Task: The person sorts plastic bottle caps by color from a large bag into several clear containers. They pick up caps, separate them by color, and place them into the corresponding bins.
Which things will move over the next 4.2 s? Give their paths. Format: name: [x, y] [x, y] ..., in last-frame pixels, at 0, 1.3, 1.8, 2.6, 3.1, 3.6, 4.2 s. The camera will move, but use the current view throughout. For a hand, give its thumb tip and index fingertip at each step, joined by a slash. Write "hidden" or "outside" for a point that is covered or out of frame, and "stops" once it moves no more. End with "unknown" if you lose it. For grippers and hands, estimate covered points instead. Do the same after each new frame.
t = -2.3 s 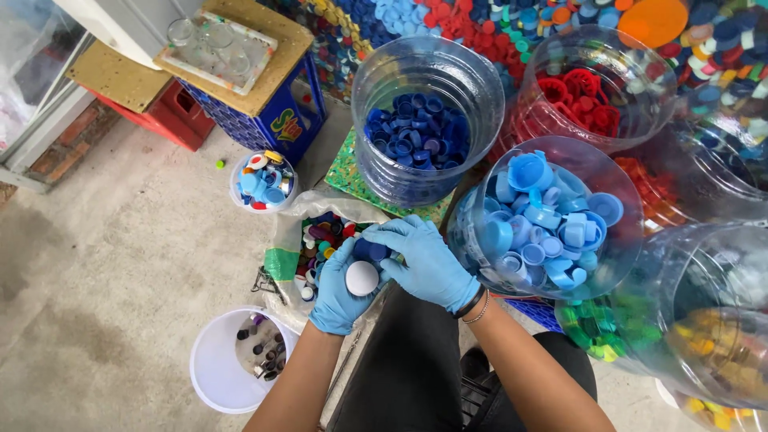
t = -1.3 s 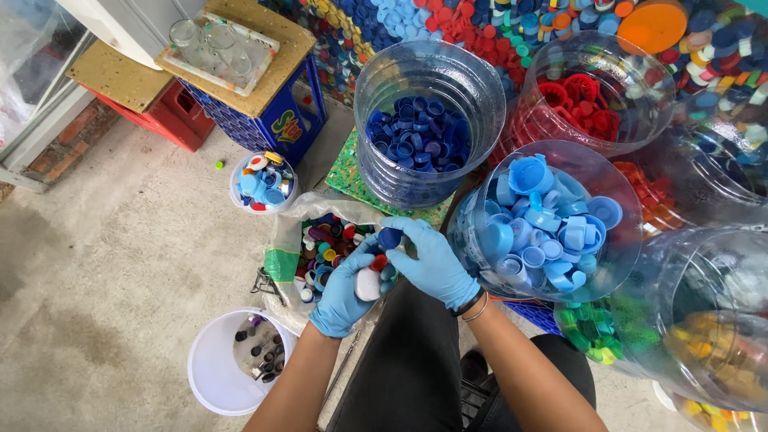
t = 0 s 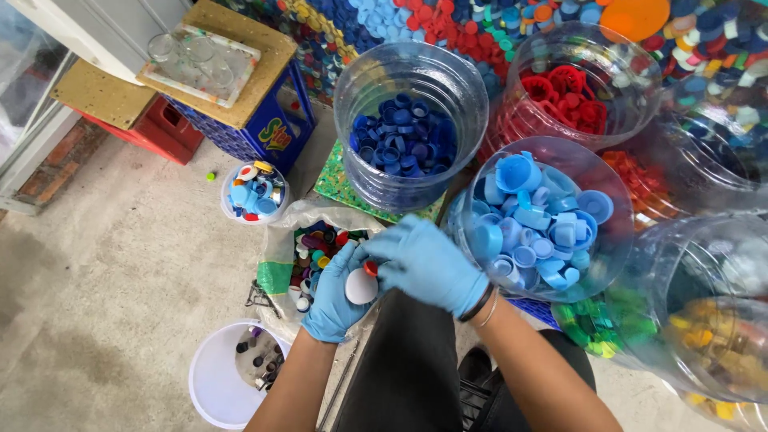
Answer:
large white cap: [361, 287] [388, 310] [462, 320] [662, 348] outside hidden hidden
small orange-red cap: [371, 268] outside [755, 144] hidden hidden hidden hidden
left hand: [353, 245]/[375, 242] [392, 262]/[426, 278] unknown
right hand: [376, 270]/[359, 249] outside outside [684, 381]/[702, 367] outside outside [504, 358]/[496, 335]

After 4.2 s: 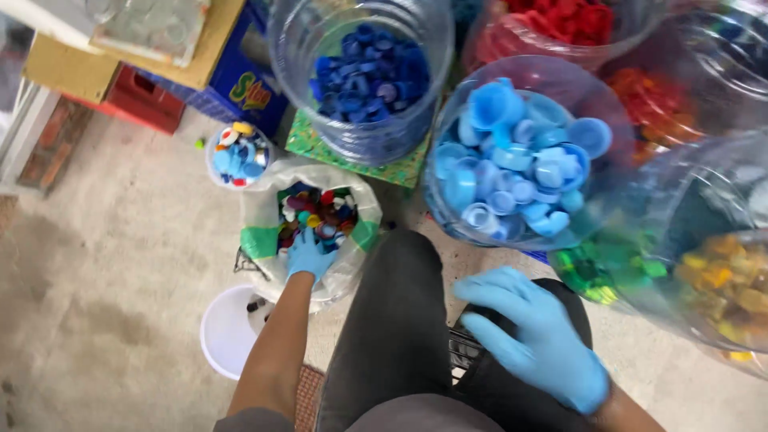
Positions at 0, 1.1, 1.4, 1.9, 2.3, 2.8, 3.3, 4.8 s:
tall light blue cap: hidden hidden hidden hidden hidden hidden [317, 219] [554, 100]
black cap: hidden hidden hidden hidden hidden hidden [305, 223] [317, 210]
left hand: [339, 246]/[308, 227] [342, 227]/[338, 214] [338, 225]/[332, 215] [329, 213]/[314, 198] [320, 256]/[311, 241] [319, 255]/[304, 237] [328, 229]/[294, 207] [301, 213]/[316, 194]
right hand: [466, 317]/[458, 292] [355, 217]/[348, 214] [349, 221]/[343, 216] [315, 207]/[316, 204] [329, 108]/[325, 82] [310, 173]/[298, 154] [308, 220]/[318, 196] [434, 186]/[441, 168]

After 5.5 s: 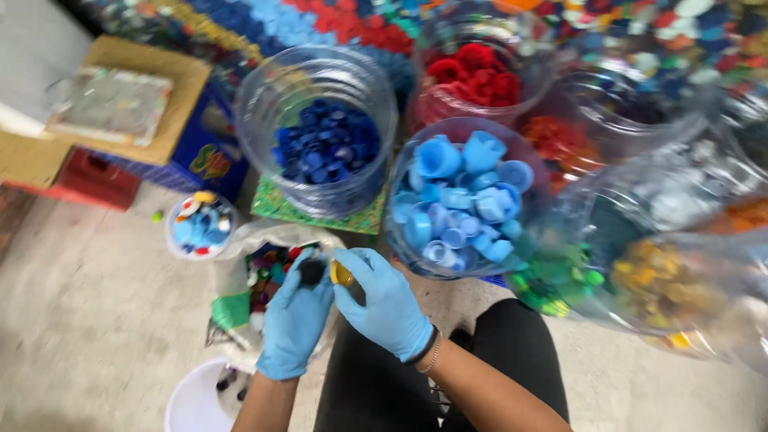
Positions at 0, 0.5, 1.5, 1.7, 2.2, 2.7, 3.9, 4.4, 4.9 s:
gold cap: [342, 274] [762, 266] hidden hidden hidden hidden hidden hidden hidden
black cap: [312, 272] [308, 268] [420, 287] [427, 292] [326, 276] hidden hidden hidden hidden
left hand: [296, 271]/[312, 250] [297, 263]/[308, 251] [405, 287]/[426, 266] [404, 293]/[419, 269] [322, 275]/[325, 258] [304, 275]/[295, 256] [309, 271]/[305, 276] [273, 281]/[267, 276] [258, 280]/[265, 281]
right hand: [338, 286]/[333, 251] [743, 271]/outside [483, 326]/[495, 266] [430, 311]/[444, 268] [383, 313]/[389, 268] [382, 314]/[378, 285] [414, 327]/[412, 296] [308, 314]/[303, 277] [284, 291]/[282, 267]

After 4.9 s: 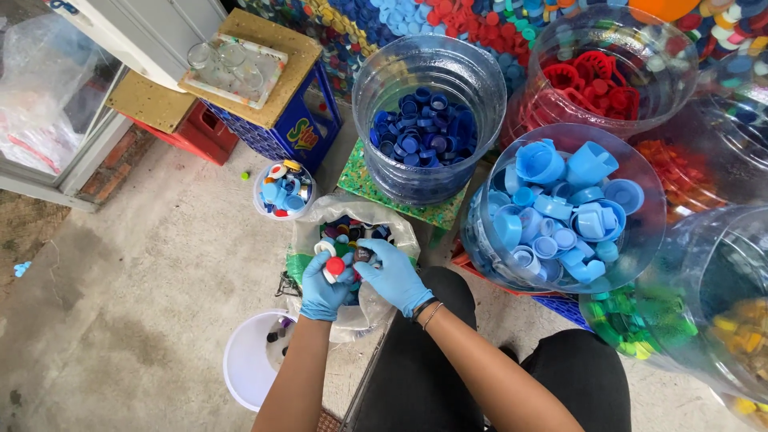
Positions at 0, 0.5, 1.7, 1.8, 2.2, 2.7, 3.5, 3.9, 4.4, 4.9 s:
green cap: [343, 250] [346, 250] [713, 336] outside hidden hidden hidden hidden hidden hidden
dark green cap: hidden hidden [400, 265] [423, 275] [490, 309] [528, 337] hidden hidden hidden hidden
red cap: [335, 266] [338, 272] [392, 295] [410, 311] [473, 343] [495, 367] [513, 365] [494, 366] [757, 233] outside
bunch of white caps: [325, 256] [326, 259] [384, 276] [405, 287] [470, 315] [494, 338] [512, 336] [484, 322] [465, 317] [545, 292]
left hand: [331, 248]/[337, 251] [329, 253]/[338, 251] [381, 254]/[398, 244] [401, 265]/[421, 252] [471, 285]/[504, 270] [502, 310]/[537, 296] [515, 304]/[547, 302] [482, 292]/[505, 295] [462, 289]/[486, 295] [544, 257]/[569, 270]
right hand: [355, 263]/[356, 241] [341, 252]/[344, 237] [688, 319]/[696, 283] outside [712, 348]/[742, 329] [549, 353]/[551, 354] [567, 375]/[570, 351] [508, 365]/[513, 351] outside outside

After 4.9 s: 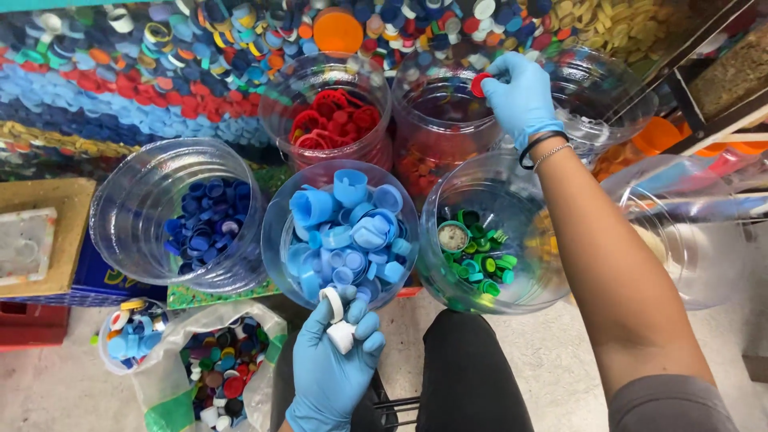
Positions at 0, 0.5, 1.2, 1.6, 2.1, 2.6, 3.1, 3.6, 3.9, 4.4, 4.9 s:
red cap: [481, 85] [395, 74] hidden hidden hidden hidden hidden hidden hidden hidden hidden
bunch of white caps: [338, 324] [356, 311] [396, 270] [418, 249] [501, 159] hidden hidden hidden hidden hidden hidden
left hand: [325, 293]/[349, 293] [340, 283]/[368, 281] [380, 248]/[398, 226] [394, 213]/[427, 206] [403, 193]/[449, 193] unknown
right hand: [484, 81]/[487, 80] [402, 70]/[396, 65] [395, 289]/[371, 237] [421, 270]/[411, 248] [494, 175]/[489, 150] [621, 91]/[617, 68] [525, 117]/[508, 87] [314, 377]/[296, 353] [299, 391]/[282, 367] [306, 382]/[291, 356] [318, 378]/[304, 353]

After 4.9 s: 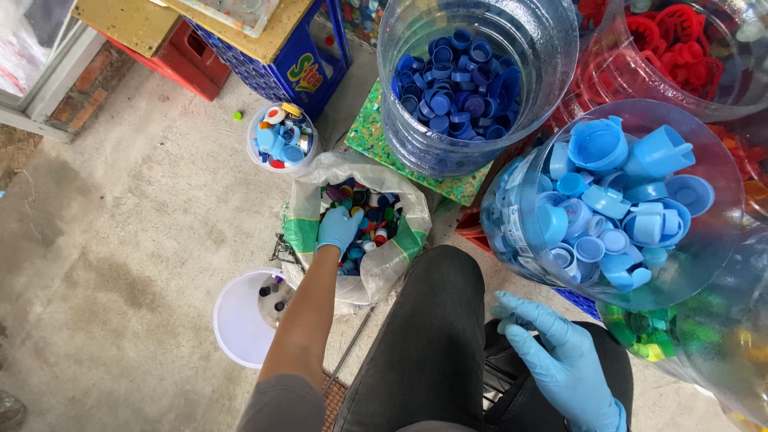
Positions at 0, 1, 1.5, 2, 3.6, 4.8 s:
translucent white cap: hidden hidden hidden hidden [389, 229] outside
left hand: [357, 209]/[346, 223] [373, 214]/[368, 206] [375, 209]/[377, 213] [380, 216]/[382, 213] [376, 205]/[381, 195] unknown
right hand: [508, 331]/[502, 296] [453, 300]/[443, 273] [460, 305]/[451, 279] [465, 303]/[456, 278] [397, 196]/[370, 208] outside

